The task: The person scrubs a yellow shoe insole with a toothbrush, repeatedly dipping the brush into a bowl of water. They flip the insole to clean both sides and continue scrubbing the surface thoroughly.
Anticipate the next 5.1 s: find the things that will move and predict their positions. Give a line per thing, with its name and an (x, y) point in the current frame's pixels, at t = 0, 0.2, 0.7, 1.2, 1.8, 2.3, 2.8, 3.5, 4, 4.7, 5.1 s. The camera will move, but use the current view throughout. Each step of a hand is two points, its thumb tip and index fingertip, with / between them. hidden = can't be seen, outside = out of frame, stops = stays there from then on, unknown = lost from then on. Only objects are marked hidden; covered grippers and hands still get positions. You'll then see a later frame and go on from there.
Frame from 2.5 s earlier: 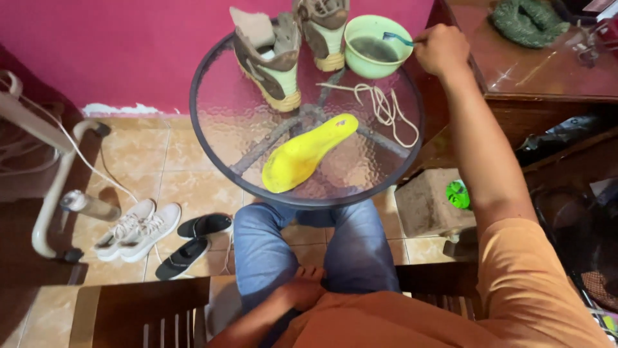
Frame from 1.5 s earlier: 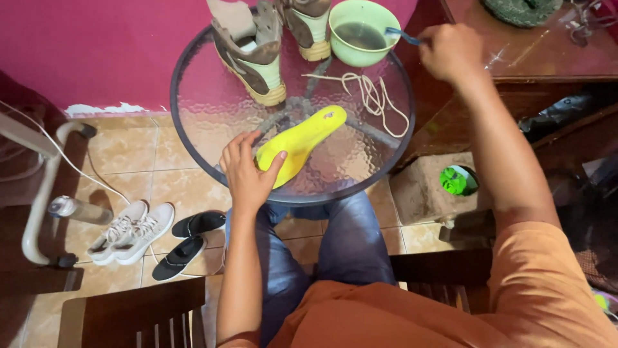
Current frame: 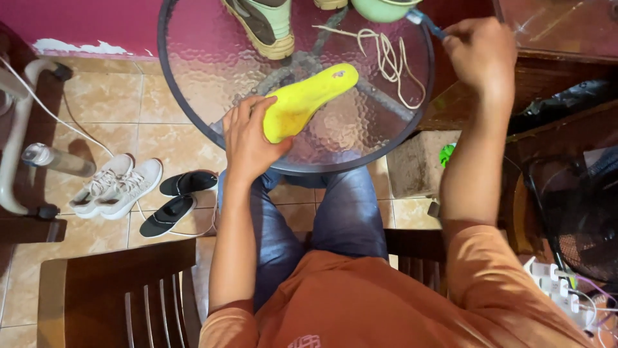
blue toothbrush: (433, 28) (387, 66) (321, 128) (307, 119) (312, 108) (335, 115) (337, 95) (358, 87) (367, 96) (359, 97) (365, 99)
left hand: (289, 141)/(274, 101) (290, 142)/(276, 108) (294, 135)/(276, 118) (294, 135)/(274, 127) stops
right hand: (449, 38)/(445, 32) (404, 86)/(398, 75) (340, 145)/(338, 140) (324, 134)/(317, 127) (326, 125)/(321, 119) (348, 132)/(342, 125) (344, 113)/(344, 116) (372, 107)/(366, 98) (380, 120)/(378, 115) (370, 121)/(369, 114) (375, 122)/(372, 113)

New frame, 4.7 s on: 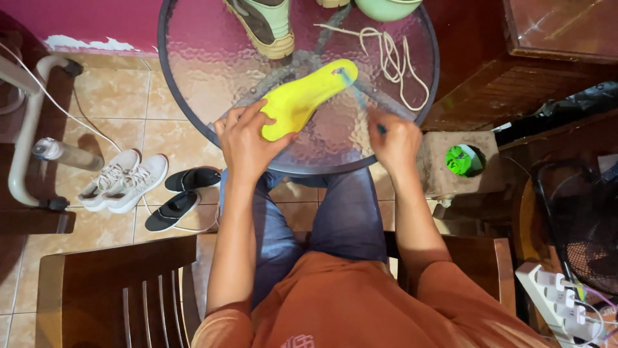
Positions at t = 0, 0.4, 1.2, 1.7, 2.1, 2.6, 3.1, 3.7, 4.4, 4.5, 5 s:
yellow insole with black reverse side: (306, 95) (306, 87) (302, 95) (302, 96) (301, 96) (301, 96) (297, 95) stops
blue toothbrush: (359, 97) (365, 99) (348, 112) (334, 124) (337, 121) (328, 127) (315, 145) (308, 136) (282, 124) (286, 111) (298, 102)
left hand: (291, 134)/(272, 125) (292, 133)/(273, 125) (293, 134)/(272, 125) (293, 132)/(273, 119) (291, 134)/(273, 120) (288, 137)/(273, 117) (279, 139)/(267, 126) (272, 142)/(251, 122) (271, 142)/(237, 118) (271, 142)/(238, 118) (270, 140)/(259, 128)
right hand: (369, 122)/(368, 114) (374, 123)/(372, 113) (361, 132)/(359, 119) (349, 138)/(347, 129) (350, 139)/(348, 130) (342, 142)/(340, 138) (328, 160)/(328, 164) (325, 146)/(322, 144) (301, 141)/(295, 132) (305, 130)/(302, 123) (308, 114)/(306, 115)

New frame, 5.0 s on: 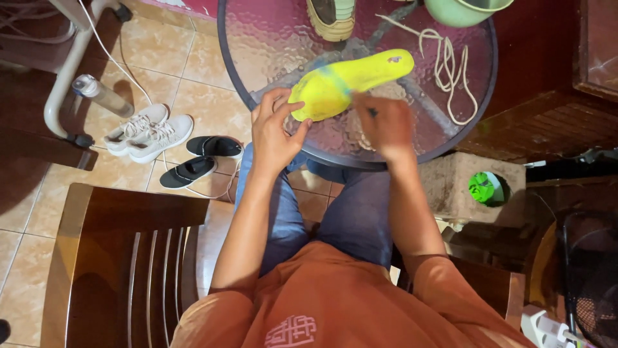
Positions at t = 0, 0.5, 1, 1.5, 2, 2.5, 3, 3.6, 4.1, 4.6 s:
yellow insole with black reverse side: (348, 80) (355, 79) (368, 90) (375, 89) (366, 112) (329, 99) (323, 99) (335, 56) (324, 46) outside
blue toothbrush: (346, 90) (375, 74) (456, 107) (454, 123) (455, 126) (404, 132) (405, 104) (432, 85) stops
left hand: (309, 122)/(302, 107) (314, 126)/(308, 100) (369, 167)/(370, 136) (356, 157)/(373, 132) (417, 174)/(400, 142) (371, 120)/(367, 95) (370, 118)/(362, 95) (346, 14)/(336, 29) (352, 28)/(344, 22) outside
right hand: (353, 105)/(351, 105) (385, 101)/(386, 88) (448, 139)/(458, 130) (449, 155)/(458, 145) (450, 158)/(458, 150) (406, 151)/(410, 143) (408, 125)/(404, 123) (431, 114)/(437, 103) stops

